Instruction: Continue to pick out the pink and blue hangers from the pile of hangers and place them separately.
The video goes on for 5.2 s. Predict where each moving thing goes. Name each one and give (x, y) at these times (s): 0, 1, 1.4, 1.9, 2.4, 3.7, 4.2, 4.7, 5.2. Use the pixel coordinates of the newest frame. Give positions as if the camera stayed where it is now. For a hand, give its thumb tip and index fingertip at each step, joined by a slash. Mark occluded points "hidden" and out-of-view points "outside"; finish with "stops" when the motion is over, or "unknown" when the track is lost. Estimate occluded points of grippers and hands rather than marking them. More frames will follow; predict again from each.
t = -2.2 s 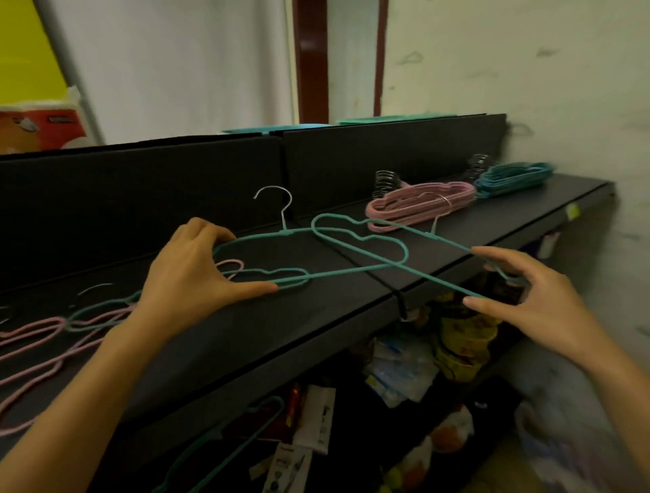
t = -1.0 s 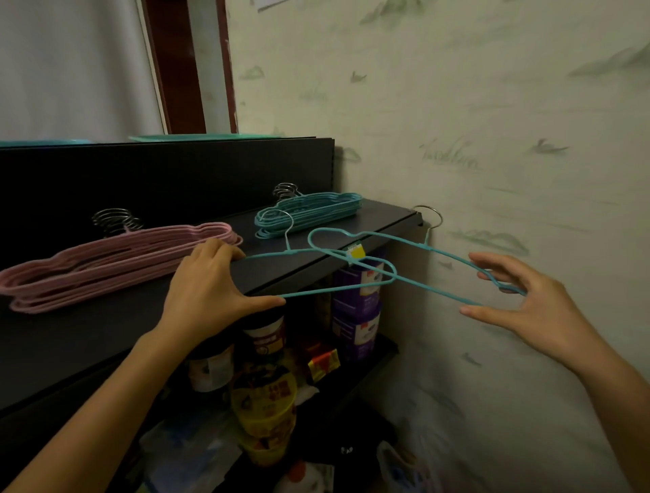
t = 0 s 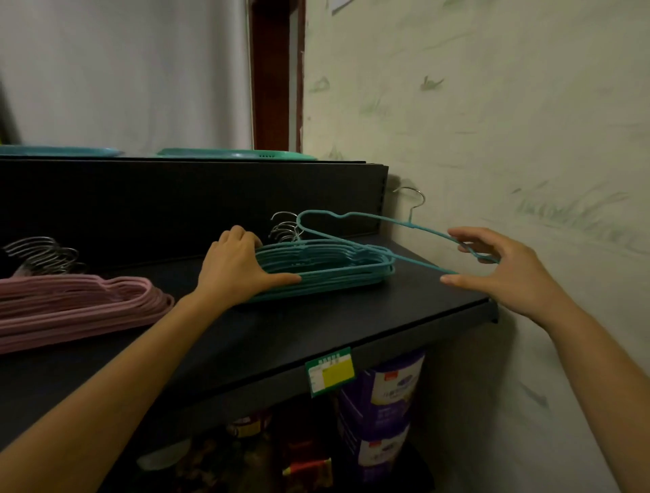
teal hanger: (398, 242) (303, 261) hidden hidden hidden hidden hidden hidden hidden
left hand: (300, 277)/(260, 245) (169, 284)/(163, 269) (40, 355)/(28, 338) unknown
right hand: (438, 283)/(442, 231) (346, 276)/(331, 240) (231, 293)/(212, 258) outside unknown

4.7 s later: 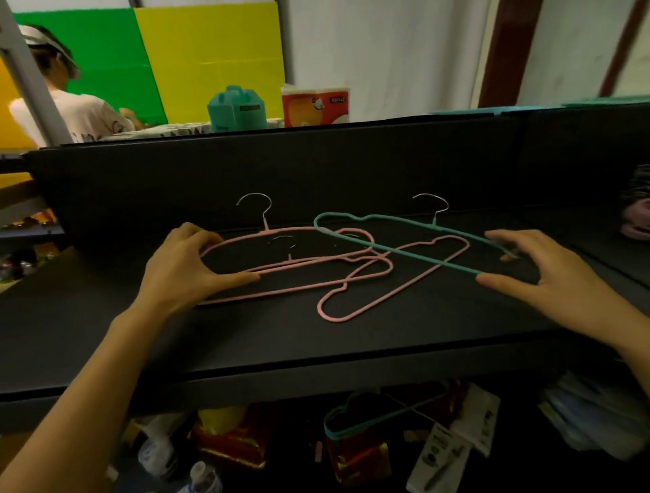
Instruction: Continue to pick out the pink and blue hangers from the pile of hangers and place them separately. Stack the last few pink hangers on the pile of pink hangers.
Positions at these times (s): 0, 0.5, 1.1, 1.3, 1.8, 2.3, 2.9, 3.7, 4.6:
teal hanger: (421, 242) outside outside outside outside outside outside outside hidden
pink hanger: (272, 249) (488, 248) outside outside outside outside hidden hidden hidden
left hand: (255, 274)/(223, 238) (502, 272)/(443, 225) outside outside outside outside outside outside outside
right hand: (480, 280)/(478, 229) outside outside outside outside outside outside outside outside

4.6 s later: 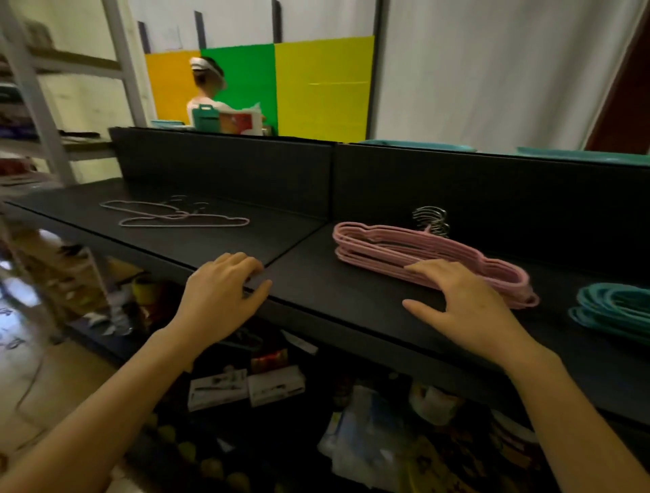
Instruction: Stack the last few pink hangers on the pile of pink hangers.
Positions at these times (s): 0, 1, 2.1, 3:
pink hanger: (145, 209) (145, 209) (139, 207) (155, 196)
pink hanger: (185, 221) (185, 221) (193, 227) (204, 241)
left hand: (272, 279)/(262, 270) (81, 235)/(82, 225) (125, 212)/(138, 198) (125, 202)/(161, 181)
right hand: (399, 297)/(399, 257) (160, 227)/(166, 208) (183, 223)/(219, 206) (154, 242)/(203, 240)

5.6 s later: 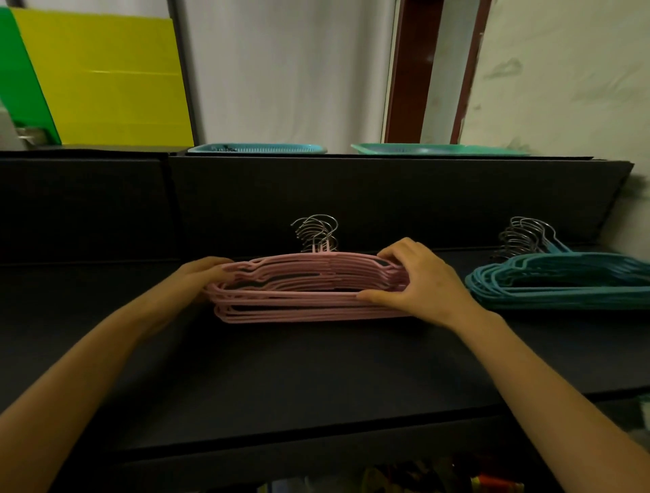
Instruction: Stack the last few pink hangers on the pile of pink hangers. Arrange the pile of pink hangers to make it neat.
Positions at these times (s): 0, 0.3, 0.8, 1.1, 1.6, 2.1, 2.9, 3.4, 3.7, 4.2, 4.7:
left hand: (236, 273)/(247, 265) (232, 283)/(232, 284) (230, 293)/(225, 286) (231, 300)/(217, 284) (227, 286)/(227, 264) (228, 291)/(225, 274) (254, 284)/(258, 271) (258, 292)/(264, 282) (262, 290)/(266, 284) (235, 293)/(230, 295) (226, 307)/(217, 313)
right hand: (358, 297)/(373, 259) (390, 267)/(392, 255) (411, 283)/(428, 291) (414, 295)/(426, 289) (427, 288)/(429, 287) (423, 281)/(422, 273) (389, 287)/(389, 279) (388, 290)/(387, 281) (386, 286)/(391, 279) (413, 285)/(430, 296) (424, 295)/(431, 294)

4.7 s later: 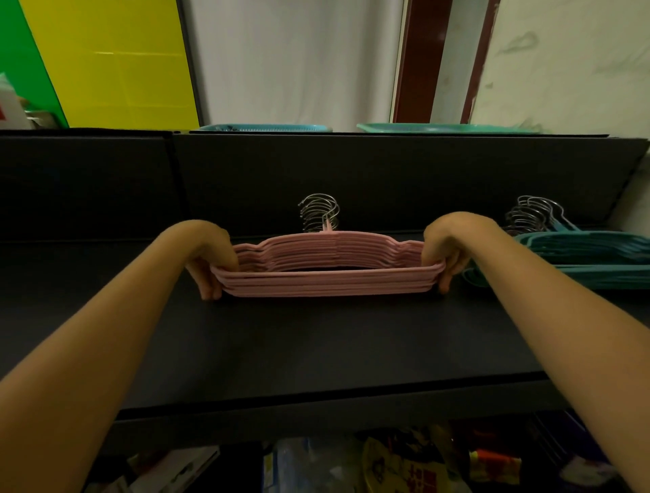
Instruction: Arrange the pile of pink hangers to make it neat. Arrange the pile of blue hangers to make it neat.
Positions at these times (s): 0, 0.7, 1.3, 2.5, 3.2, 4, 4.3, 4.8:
stack of pink hangers: (329, 265) (327, 264) (328, 265) (328, 264) (317, 269) stops
stack of teal hangers: (574, 260) (574, 260) (574, 260) (574, 260) (574, 260) (574, 260) (574, 260) (557, 261)
left hand: (231, 282)/(221, 288) (228, 269)/(219, 274) (231, 267)/(223, 262) (259, 262)/(262, 255) (247, 267)/(249, 257) (397, 196)/(386, 192) (530, 239)/(502, 228) (484, 259)/(470, 246)
right hand: (426, 272)/(434, 272) (430, 259)/(431, 250) (433, 256)/(434, 251) (401, 262)/(399, 257) (393, 262)/(390, 256) (510, 217)/(489, 210) outside/(632, 210) outside/(631, 250)

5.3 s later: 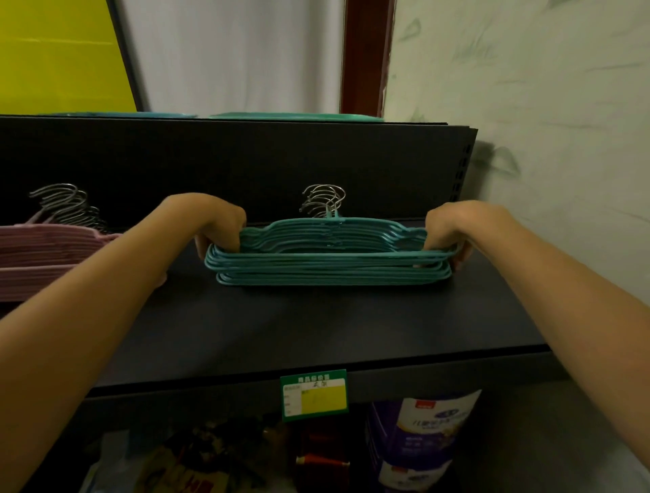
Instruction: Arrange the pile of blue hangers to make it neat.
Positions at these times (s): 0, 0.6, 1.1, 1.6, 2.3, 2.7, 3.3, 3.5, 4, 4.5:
left hand: (230, 257)/(234, 247) (232, 264)/(226, 263) (245, 251)/(245, 243) (251, 253)/(254, 243) (255, 256)/(246, 262) (254, 258)/(246, 261) (234, 256)/(234, 248) (227, 257)/(194, 272) (220, 265)/(203, 284) (225, 266)/(210, 277)
right hand: (417, 264)/(435, 255) (431, 265)/(451, 272) (428, 252)/(440, 247) (407, 253)/(414, 247) (414, 255)/(416, 248) (407, 251)/(413, 250) (422, 252)/(430, 247) (431, 264)/(463, 275) (430, 254)/(446, 263) (436, 247)/(442, 245)

